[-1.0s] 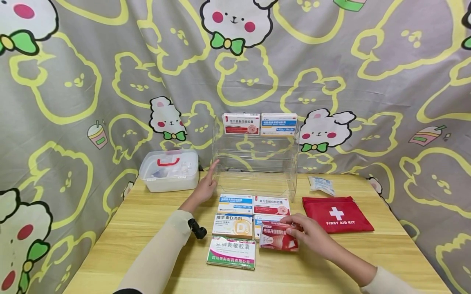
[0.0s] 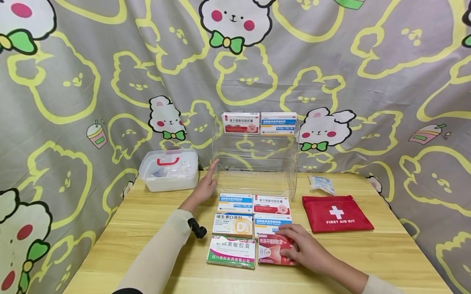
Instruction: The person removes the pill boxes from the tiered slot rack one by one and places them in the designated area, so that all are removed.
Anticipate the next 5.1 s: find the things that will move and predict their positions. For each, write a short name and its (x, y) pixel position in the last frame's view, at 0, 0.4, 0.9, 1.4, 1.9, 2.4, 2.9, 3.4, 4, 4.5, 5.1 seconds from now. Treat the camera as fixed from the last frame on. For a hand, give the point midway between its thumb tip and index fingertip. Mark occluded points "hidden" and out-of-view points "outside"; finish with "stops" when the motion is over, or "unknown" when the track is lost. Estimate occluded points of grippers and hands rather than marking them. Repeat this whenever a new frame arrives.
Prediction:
right hand: (276, 245) (276, 250) (275, 250) (275, 247) (277, 232) (274, 205) (270, 176) (261, 146) (254, 117) stops

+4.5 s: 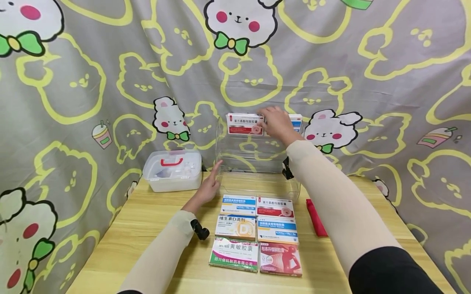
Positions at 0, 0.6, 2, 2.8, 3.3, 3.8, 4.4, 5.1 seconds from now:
white and red pill box: (246, 124) (246, 124) (247, 114) (249, 110) (250, 107) (253, 121) (256, 153) (253, 195)
right hand: (257, 116) (258, 117) (260, 108) (263, 104) (265, 102) (268, 115) (271, 149) (267, 193)

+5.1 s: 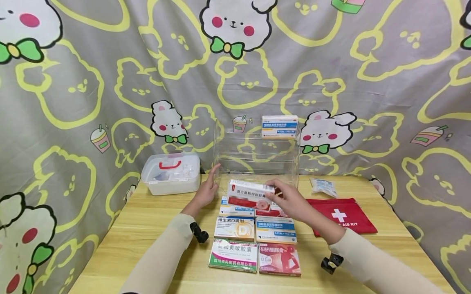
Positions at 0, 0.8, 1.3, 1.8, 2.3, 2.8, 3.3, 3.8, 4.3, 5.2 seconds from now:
white and red pill box: (251, 196) (236, 263) (234, 269) (233, 273) (231, 282) stops
right hand: (264, 193) (247, 254) (243, 262) (243, 270) (241, 279) (238, 283) (239, 281) (240, 277) (246, 261) (263, 197)

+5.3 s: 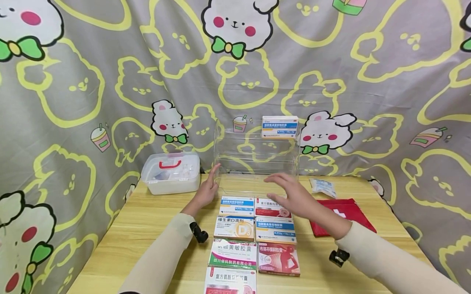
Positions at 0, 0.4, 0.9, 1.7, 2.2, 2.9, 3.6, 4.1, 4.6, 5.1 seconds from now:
white and blue pill box: (280, 127) (280, 127) (280, 127) (279, 127) (279, 127) (277, 125) (279, 117) (279, 114) (277, 130) (275, 152)
right hand: (266, 189) (273, 166) (281, 136) (293, 117) (295, 117) (292, 116) (295, 108) (297, 105) (294, 120) (292, 145)

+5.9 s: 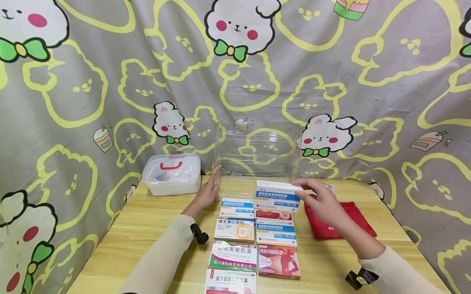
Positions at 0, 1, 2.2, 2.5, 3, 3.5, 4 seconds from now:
white and blue pill box: (277, 197) (283, 259) (283, 281) (282, 285) stops
right hand: (295, 189) (299, 247) (293, 278) (293, 283) (294, 289) (288, 283) (289, 282)

